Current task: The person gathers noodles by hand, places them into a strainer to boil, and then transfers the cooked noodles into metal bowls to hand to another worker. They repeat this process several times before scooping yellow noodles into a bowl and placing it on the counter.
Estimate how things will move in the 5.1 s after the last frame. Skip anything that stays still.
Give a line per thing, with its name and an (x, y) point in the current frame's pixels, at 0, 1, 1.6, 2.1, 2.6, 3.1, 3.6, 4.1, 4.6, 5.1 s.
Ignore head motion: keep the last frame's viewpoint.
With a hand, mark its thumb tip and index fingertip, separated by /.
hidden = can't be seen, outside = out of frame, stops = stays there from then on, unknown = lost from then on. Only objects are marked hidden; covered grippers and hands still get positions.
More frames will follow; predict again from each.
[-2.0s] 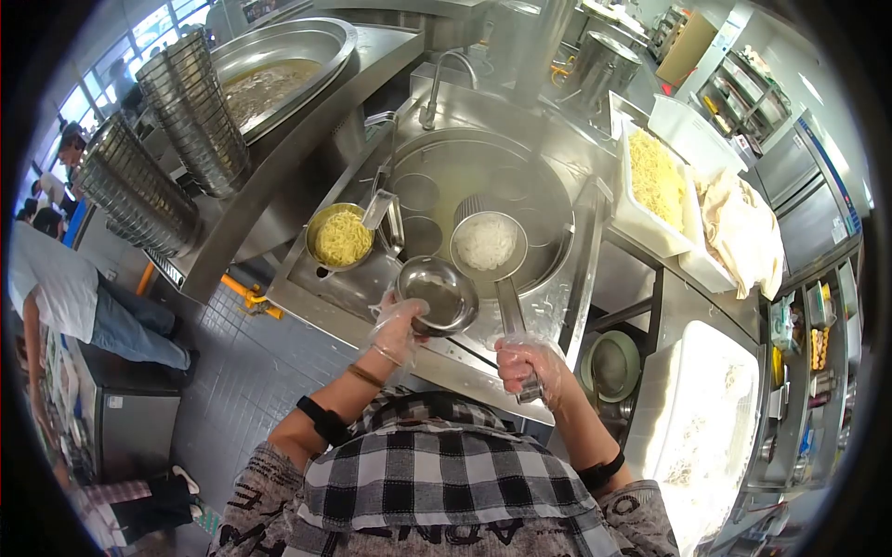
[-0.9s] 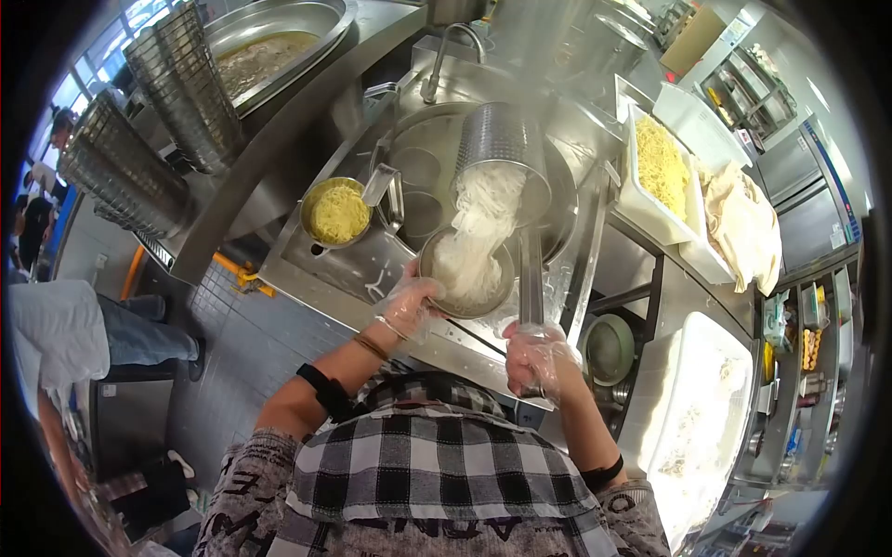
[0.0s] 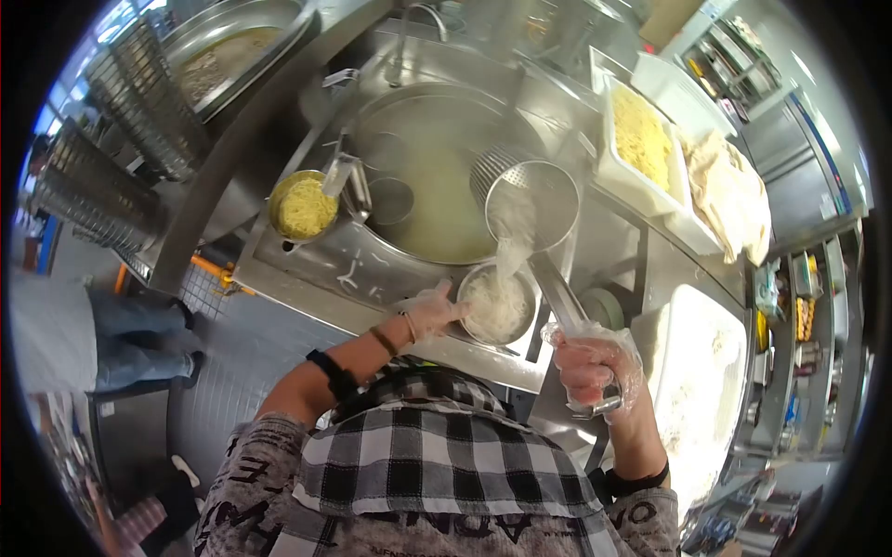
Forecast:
long-handled metal noodle strainer: (527, 199) (471, 177) (486, 180) (525, 154) (643, 16) (470, 114) (502, 121) (518, 88) (491, 156) (506, 181)
metal bowl: hidden (59, 149) (54, 146) (142, 189) (436, 238) (437, 225) (425, 225) (421, 242) (410, 239) (363, 315)
portion of white noodles: (513, 223) (460, 190) (473, 188) (506, 161) (575, 32) (437, 225) (423, 228) (420, 244) (410, 240) (366, 315)
right hand: (579, 340)/(563, 341) (498, 305)/(488, 302) (509, 306)/(506, 306) (553, 310)/(541, 309) (692, 295)/(653, 311) (508, 278)/(511, 281) (514, 287)/(513, 294) (526, 280)/(516, 298) (533, 285)/(525, 291) (539, 209)/(538, 212)

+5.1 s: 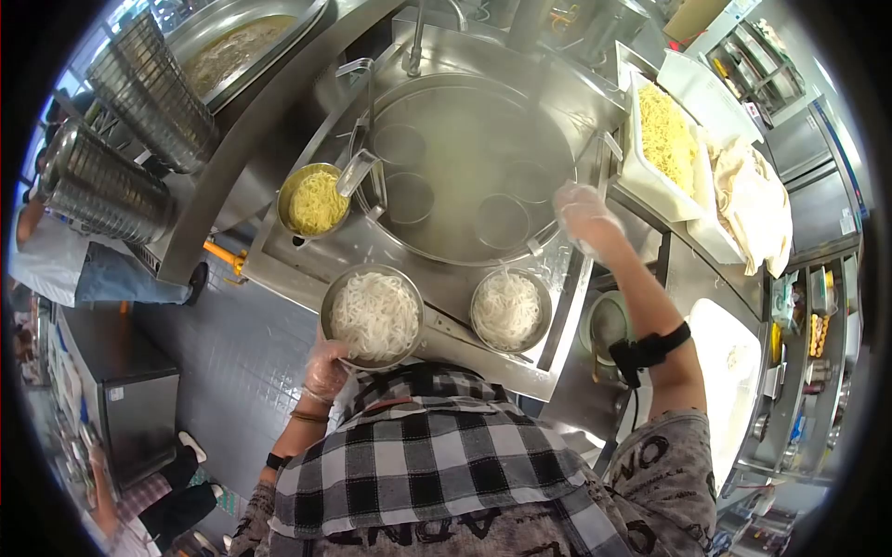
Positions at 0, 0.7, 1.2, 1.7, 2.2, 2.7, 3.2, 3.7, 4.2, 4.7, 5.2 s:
metal bowl: (510, 311) (510, 311) (510, 311) (506, 313) (520, 302) (283, 321) (133, 371) (102, 372) (91, 380) (83, 388) (83, 388)
metal bowl: (372, 317) (347, 315) (333, 310) (329, 327) (311, 330) (179, 382) (111, 404) (106, 403) hidden hidden hidden
portion of white noodles: (507, 309) (507, 309) (507, 309) (502, 312) (520, 302) (283, 319) (133, 372) (102, 372) (91, 380) (82, 387) (82, 387)
portion of white noodles: (375, 317) (348, 314) (335, 309) (330, 326) (311, 330) (180, 379) (112, 403) (106, 400) hidden hidden hidden
left hand: (347, 352)/(343, 311) (306, 344)/(304, 303) (280, 330)/(289, 293) (282, 356)/(290, 319) (255, 370)/(253, 343) (153, 420)/(151, 408) (96, 420)/(98, 424) (92, 424)/(97, 425) (104, 404)/(104, 404) (146, 380)/(149, 380) (223, 390)/(229, 388)
right hand: (560, 215)/(559, 217) (519, 256)/(516, 247) (550, 332)/(556, 318) (529, 326)/(523, 312) (522, 347)/(536, 336) (307, 323)/(317, 313) (132, 364)/(140, 366) (101, 361)/(106, 361) (86, 383)/(89, 386) (264, 347)/(267, 339) (332, 501)/(341, 495)

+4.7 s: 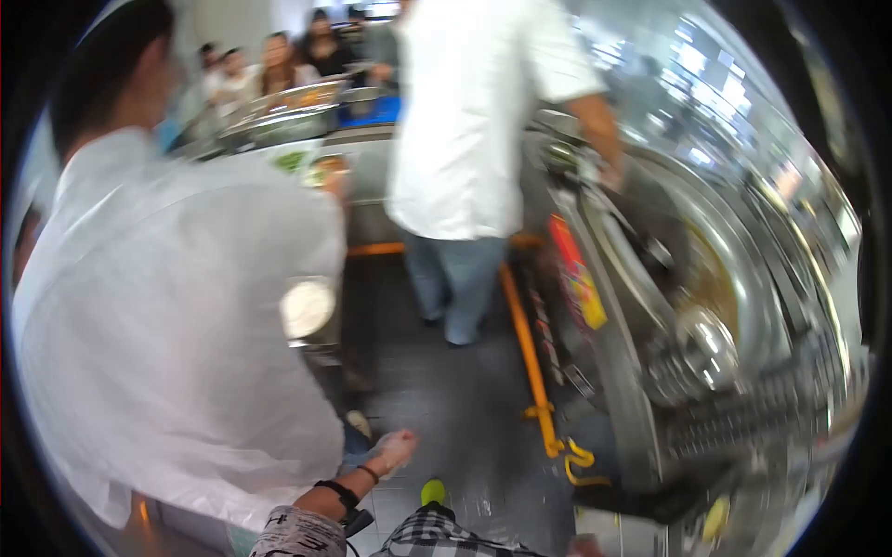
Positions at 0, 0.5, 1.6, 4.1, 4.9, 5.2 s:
metal bowl: hidden hidden hidden (801, 362) outside outside
left hand: (414, 440)/(413, 438) outside outside (793, 373)/(785, 362) outside/(703, 556) outside
right hand: (572, 550)/(576, 545) outside unknown

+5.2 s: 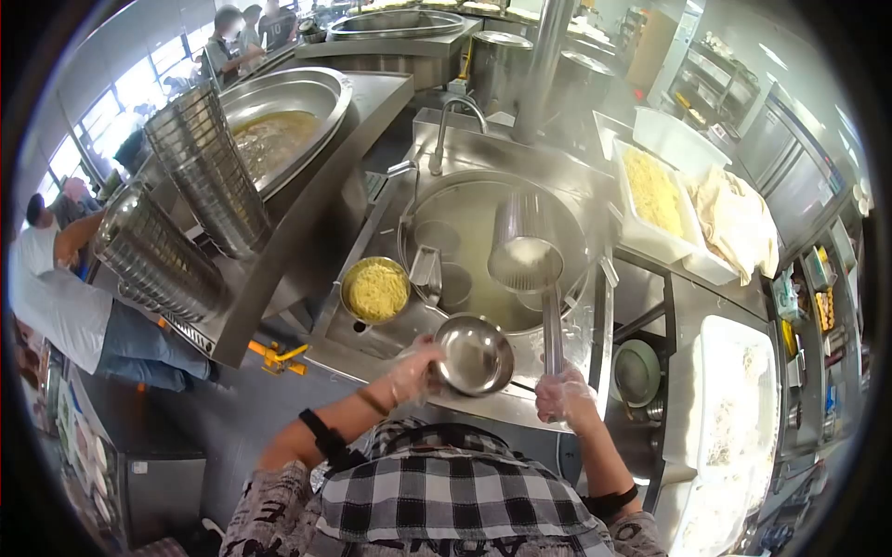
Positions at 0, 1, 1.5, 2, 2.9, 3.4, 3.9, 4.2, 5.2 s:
metal bowl: (471, 355) (459, 366) (295, 478) (152, 495) (92, 499) hidden (62, 434) (71, 419) (71, 399)
long-handled metal noodle strainer: (527, 244) (526, 276) (503, 297) hidden hidden hidden hidden hidden hidden
portion of white noodles: (527, 253) (449, 364) (308, 466) (173, 488) (103, 499) (83, 482) (76, 429) (86, 414) (82, 398)
left hand: (441, 355)/(438, 339) (425, 385)/(411, 354) (308, 498)/(288, 483) (182, 511)/(172, 507) (108, 510)/(109, 514) (88, 492)/(89, 490) (79, 442)/(80, 439) (89, 419)/(92, 424) (81, 401)/(82, 398)
right hand: (538, 393)/(538, 371) (566, 376)/(547, 366) (529, 304)/(529, 309) (383, 391)/(387, 380) (212, 433)/(215, 426) (173, 446)/(179, 439) (174, 451)/(180, 446) stops

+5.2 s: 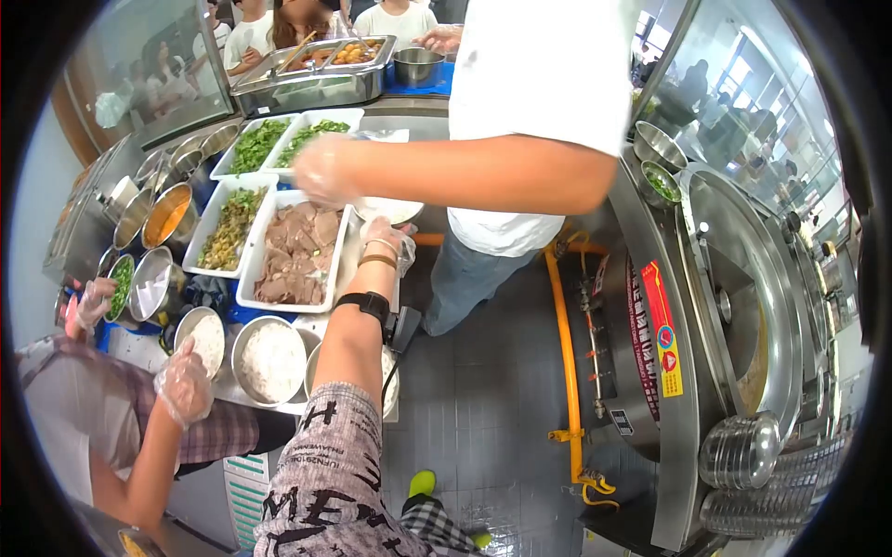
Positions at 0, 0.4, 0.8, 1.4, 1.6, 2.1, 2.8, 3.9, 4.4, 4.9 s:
metal bowl: (389, 206) (369, 169) (386, 178) stops
metal bowl: outside outside outside outside outside outside (726, 555) (722, 553) (724, 552) outside
portion of white noodles: (389, 209) (368, 171) hidden hidden hidden hidden hidden hidden hidden hidden
left hand: (381, 208)/(387, 206) (371, 181)/(376, 179) (504, 245)/(504, 241) outside outside outside (724, 554)/(728, 540) (720, 551)/(719, 541) (723, 550)/(719, 544) (737, 555)/(754, 547)
right hand: (545, 553)/(549, 550) outside outside outside outside outside outside unknown

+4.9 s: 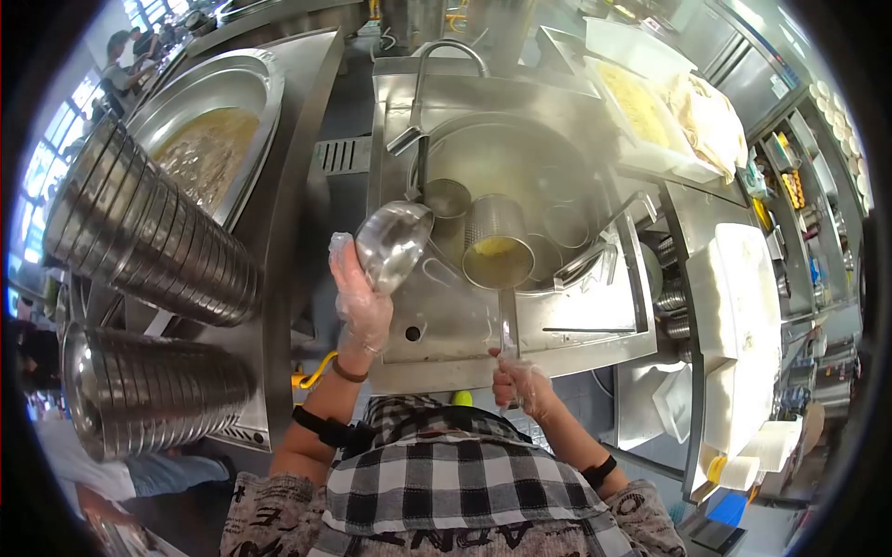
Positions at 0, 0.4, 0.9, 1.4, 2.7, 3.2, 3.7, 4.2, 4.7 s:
metal bowl: hidden hidden hidden hidden outside outside outside (232, 490) (247, 474)
metal bowl: (393, 245) (446, 278) (468, 318) (327, 460) (165, 546) (162, 548) (162, 548) (162, 548) hidden
portion of yellow noodles: (493, 248) (482, 274) (465, 312) (333, 447) (165, 545) (162, 548) (162, 548) (162, 548) hidden
long-handled metal noodle strainer: (496, 246) (487, 159) (453, 138) (489, 235) hidden hidden hidden hidden hidden
metal bowl: hidden hidden hidden hidden hidden hidden hidden (115, 411) (115, 369)
portion of white noodles: hidden hidden hidden hidden outside outside outside (229, 489) (246, 476)
left hand: (368, 277)/(349, 243) (436, 304)/(411, 284) (455, 353)/(431, 320) (341, 487)/(310, 457) (168, 545)/(174, 547) (165, 552)/(170, 552) outside (173, 510)/(174, 487) (112, 386)/(111, 381)
right hand: (504, 358)/(494, 350) (530, 343)/(525, 330) (540, 329)/(540, 314) (521, 319)/(509, 318) (263, 451)/(271, 450) (268, 456)/(278, 455) (274, 477)/(281, 473) (249, 497)/(253, 478) (275, 490)/(279, 480)

